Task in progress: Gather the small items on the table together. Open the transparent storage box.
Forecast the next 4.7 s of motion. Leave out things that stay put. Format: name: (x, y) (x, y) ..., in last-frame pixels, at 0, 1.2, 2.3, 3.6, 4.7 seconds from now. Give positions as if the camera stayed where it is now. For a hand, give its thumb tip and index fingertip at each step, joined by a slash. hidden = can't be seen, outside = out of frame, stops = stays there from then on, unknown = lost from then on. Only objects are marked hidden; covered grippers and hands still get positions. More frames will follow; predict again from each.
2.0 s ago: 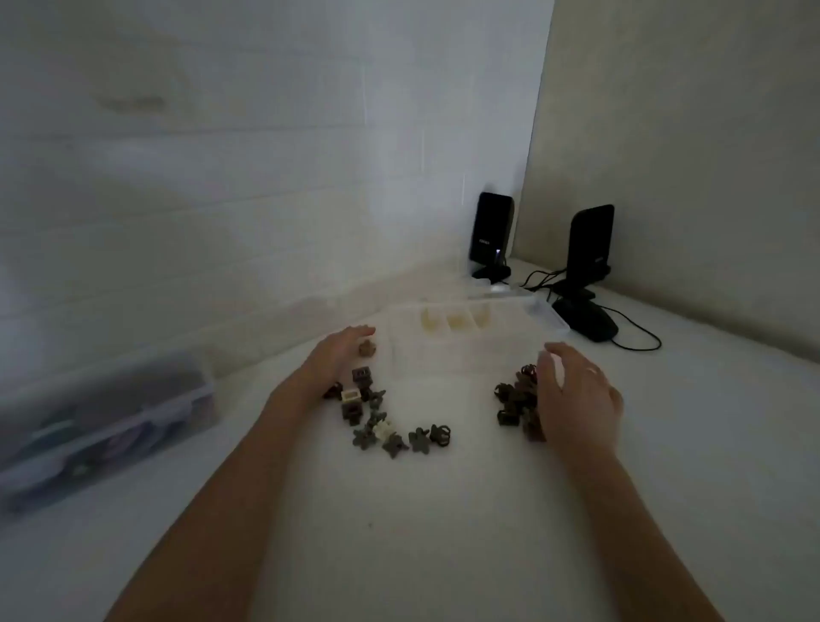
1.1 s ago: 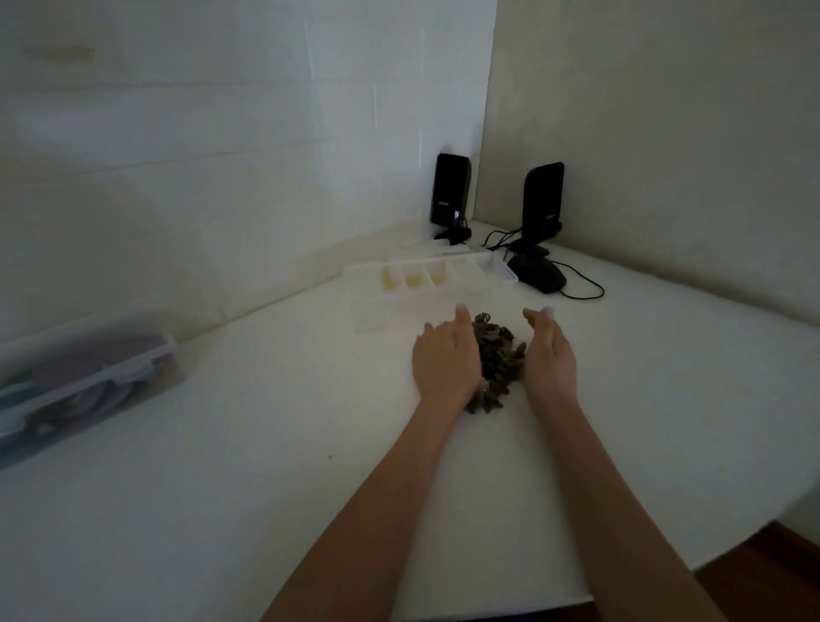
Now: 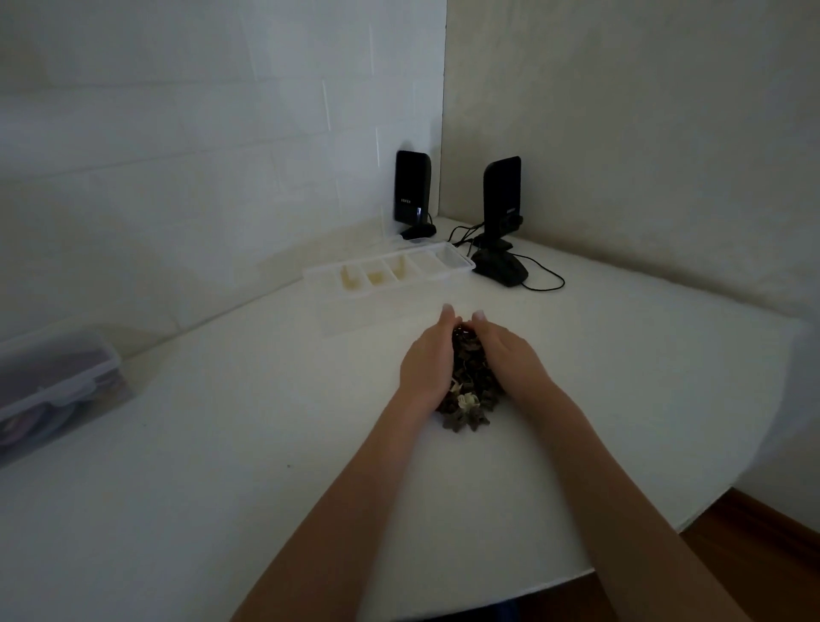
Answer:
clear compartment box with yellow handle: (387, 285) (389, 283) (274, 373) (256, 392) (283, 364)
pile of small brown hair clips: (469, 378) (460, 427) (460, 427) (441, 425) (402, 421)
cream square hair clip: (423, 428) (423, 428) (423, 428) (423, 428) (269, 384)
left hand: (447, 303)/(471, 319) (347, 311)/(336, 291) (134, 396)/(111, 385) (355, 378)/(372, 373) (183, 343)/(199, 349)
right hand: (476, 310)/(451, 332) (413, 308)/(407, 271) (383, 367)/(372, 325) (483, 368)/(462, 360) (296, 385)/(292, 354)

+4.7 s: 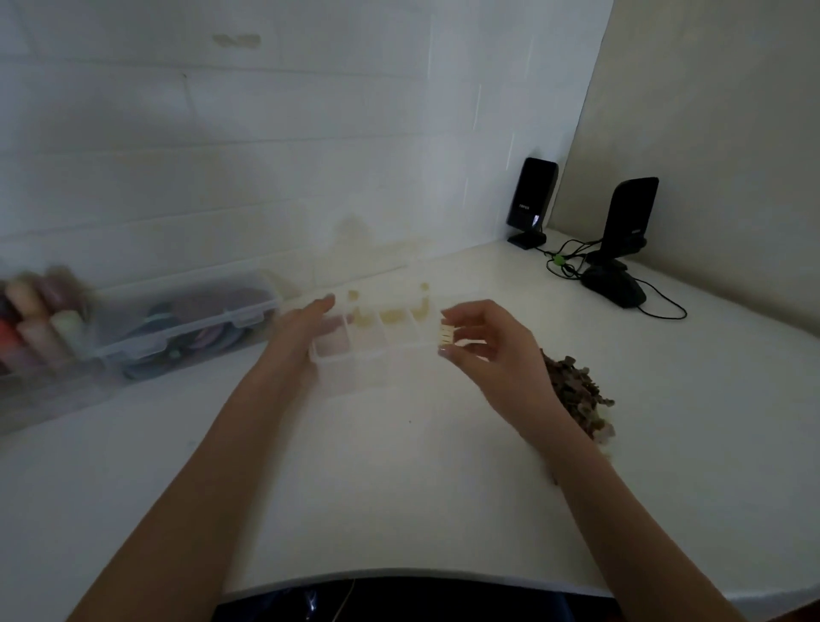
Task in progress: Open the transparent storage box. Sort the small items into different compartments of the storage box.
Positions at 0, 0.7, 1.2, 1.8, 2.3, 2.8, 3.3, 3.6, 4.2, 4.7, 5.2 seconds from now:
clear compartment box with yellow handle: (404, 333) (419, 310) (402, 303) (397, 301) (387, 300) (406, 297) (404, 299) (400, 299) (399, 300) (403, 301) (408, 290)
cream square hair clip: (446, 336) (337, 319) (320, 350) stops
small dark brown claw clip: hidden hidden hidden (503, 355) (457, 329) (406, 324) (362, 349) stops
taupe square hair clip: hidden hidden hidden hidden hidden hidden hidden (509, 360) (474, 341) (426, 340) (363, 327)
left hand: (335, 296)/(339, 305) (340, 286)/(347, 290) (316, 279)/(325, 288) (312, 279)/(320, 286) (308, 277)/(315, 284) (328, 279)/(335, 278) (326, 279)/(332, 280) (321, 277)/(326, 280) (322, 279)/(326, 280) (329, 279)/(333, 280) (331, 277)/(338, 279)
right hand: (438, 348)/(442, 320) (349, 337)/(356, 324) (510, 306)/(508, 328) (511, 368)/(487, 339) (452, 339)/(458, 321) (406, 333)/(412, 314) (501, 317)/(497, 313) (484, 368)/(481, 363) (468, 347)/(471, 330) (425, 354)/(417, 329) (362, 340)/(319, 338)

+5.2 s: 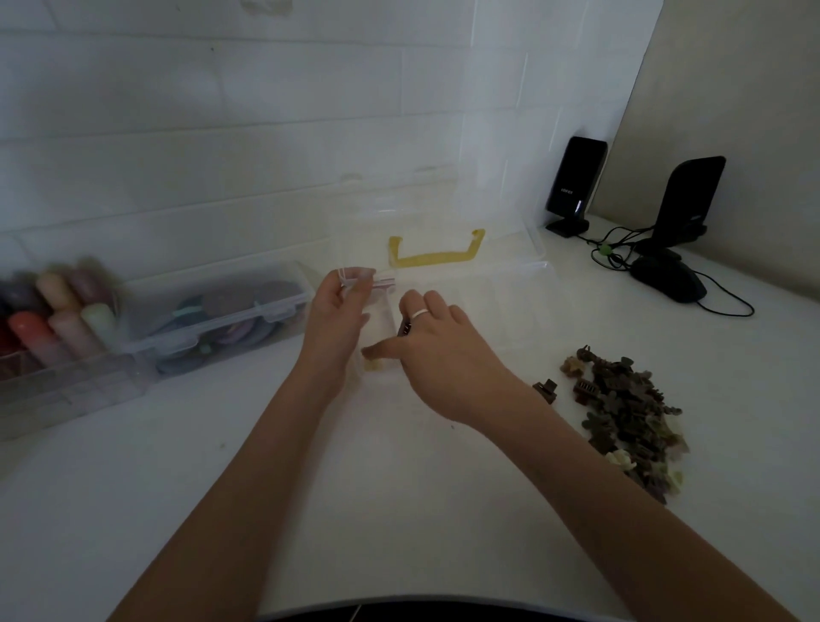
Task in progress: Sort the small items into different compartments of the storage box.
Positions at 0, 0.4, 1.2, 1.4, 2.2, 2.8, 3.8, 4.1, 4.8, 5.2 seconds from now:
clear compartment box with yellow handle: (448, 285) (448, 280) (446, 279) (444, 277) (443, 291) (445, 295) (442, 289) (444, 295) (489, 281) (491, 280)
pile of small brown hair clips: (628, 418) (628, 418) (628, 418) (628, 418) (628, 418) (628, 418) (628, 418) (628, 418) (605, 426) (597, 431)
taupe square hair clip: (405, 327) (409, 316) (395, 315) (389, 314) (487, 305) stops
dark brown square hair clip: (545, 391) (545, 391) (545, 391) (545, 391) (545, 391) (534, 383) (371, 343) (474, 298) stops
left hand: (366, 270)/(374, 272) (368, 268)/(374, 271) (366, 271)/(372, 272) (361, 267)/(371, 271) (353, 266)/(373, 279) (355, 265)/(375, 281) (339, 269)/(375, 281) (349, 270)/(373, 280) (403, 258)/(425, 268) (410, 258)/(426, 266)
right hand: (402, 340)/(355, 337) (421, 334)/(370, 320) (414, 332)/(353, 314) (399, 322)/(385, 303) (494, 324)/(466, 325) (524, 392)/(511, 374) (405, 313)/(403, 312) (559, 293)/(547, 289) (557, 340)/(534, 332) (548, 359)/(533, 351)

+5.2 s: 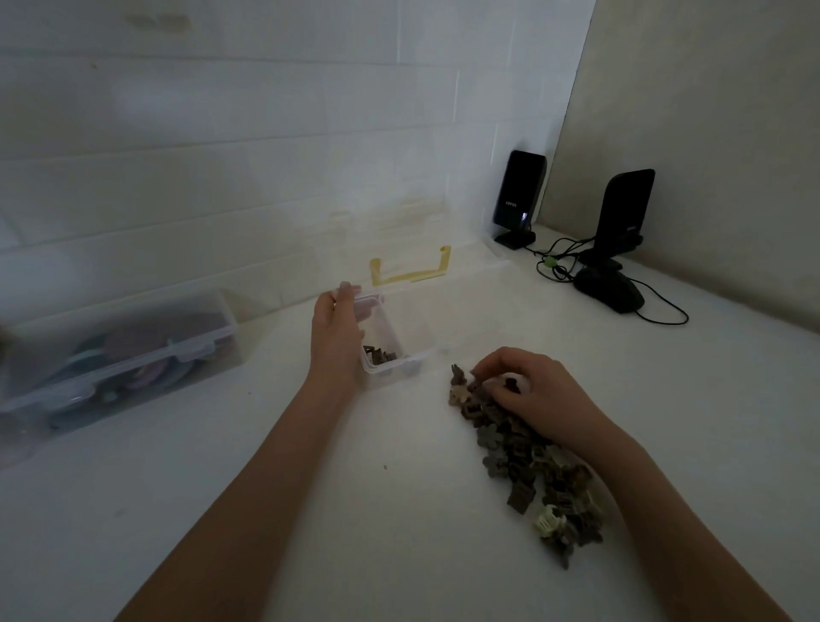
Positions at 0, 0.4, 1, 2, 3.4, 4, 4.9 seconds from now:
clear compartment box with yellow handle: (429, 303) (434, 302) (436, 286) (420, 291) (428, 298) (427, 299) (434, 295)
small brown hair clip: (457, 375) (451, 378) (464, 351) (418, 351) stops
taupe star hair clip: hidden hidden (472, 392) (470, 392) (436, 363) (428, 358) (415, 350)
tan flower hair clip: (457, 396) (457, 396) (457, 396) (457, 396) (457, 396) (426, 398) (461, 332)
left hand: (343, 283)/(360, 291) (352, 282)/(364, 291) (380, 295)/(363, 270) (365, 292)/(349, 272) (373, 297)/(359, 279) (373, 296)/(359, 281) (381, 300)/(366, 278)
right hand: (488, 383)/(472, 376) (449, 383)/(440, 374) (463, 358)/(462, 351) (471, 381)/(457, 379) (437, 371)/(425, 365) (424, 397)/(412, 386) (459, 336)/(451, 323)

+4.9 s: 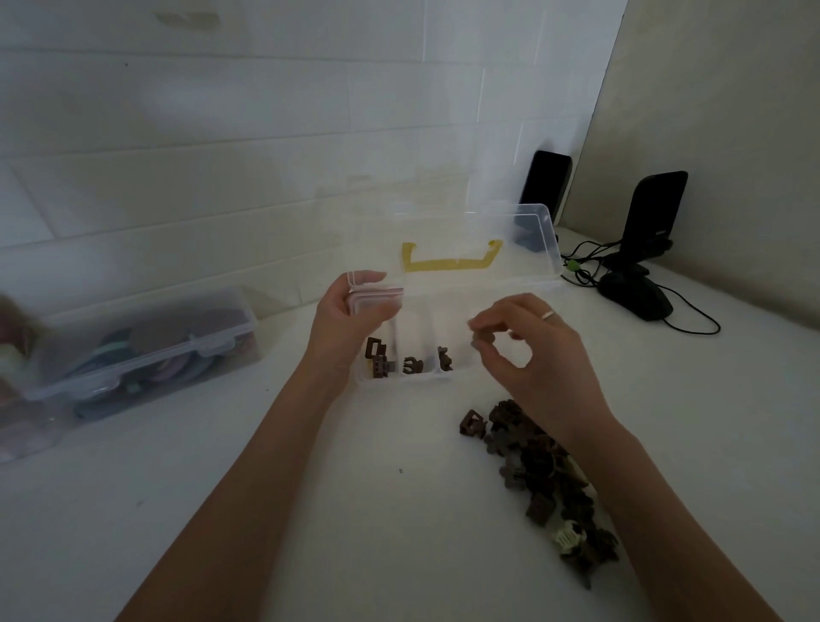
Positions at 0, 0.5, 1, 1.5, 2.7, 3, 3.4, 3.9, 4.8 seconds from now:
tan flower hair clip: (483, 337) (488, 337) (477, 361) stops
brown square hair clip: (473, 423) (473, 423) (473, 423) (454, 407) (387, 361) stops
brown loop-shaped hair clip: hidden hidden hidden hidden (529, 396) (522, 402) (510, 390) (505, 377) (486, 365)
left hand: (400, 301)/(385, 279) (396, 305)/(384, 278) (387, 301)/(375, 277) (385, 299)/(373, 277) (376, 290)/(372, 284) (378, 292)/(373, 284) (379, 294)/(374, 284) (383, 294)/(377, 284) (402, 316)/(395, 279)
right hand: (479, 340)/(471, 326) (492, 333)/(487, 316) (467, 390)/(456, 387) (437, 410)/(441, 401) (534, 393)/(521, 381) (525, 400)/(510, 399) (515, 394)/(514, 381) (511, 388)/(497, 371) (487, 375)/(483, 368)

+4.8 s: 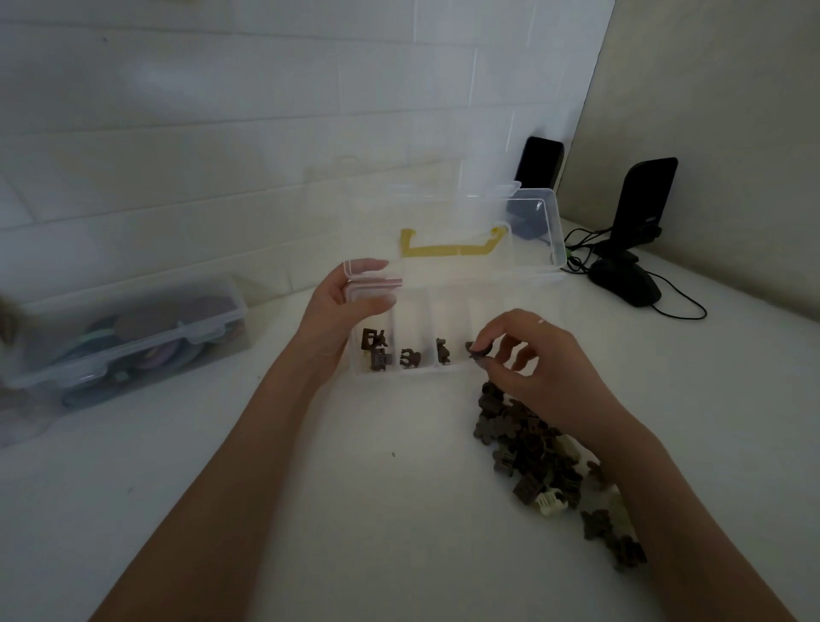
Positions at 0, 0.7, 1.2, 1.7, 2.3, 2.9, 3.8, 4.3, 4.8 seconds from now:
clear compartment box with yellow handle: (455, 287) (457, 288) (459, 288) (457, 287) (435, 284) stops
brown loop-shaped hair clip: (478, 349) (507, 316) (508, 330) (518, 317) (488, 343) stops
dark brown flower hair clip: (492, 391) (492, 391) (492, 391) (492, 391) (492, 391) (488, 375) (502, 325) (501, 328) (459, 336)
left hand: (394, 301)/(387, 265) (394, 304)/(389, 268) (393, 305)/(390, 269) (396, 305)/(390, 268) (369, 300)/(366, 264) stops
right hand: (479, 359)/(475, 351) (508, 331)/(505, 312) (504, 341)/(500, 320) (515, 330)/(518, 300) (510, 365)/(504, 363) (486, 376)/(472, 363) (491, 340)/(496, 302) (492, 335)/(495, 308) (469, 348)/(454, 321)

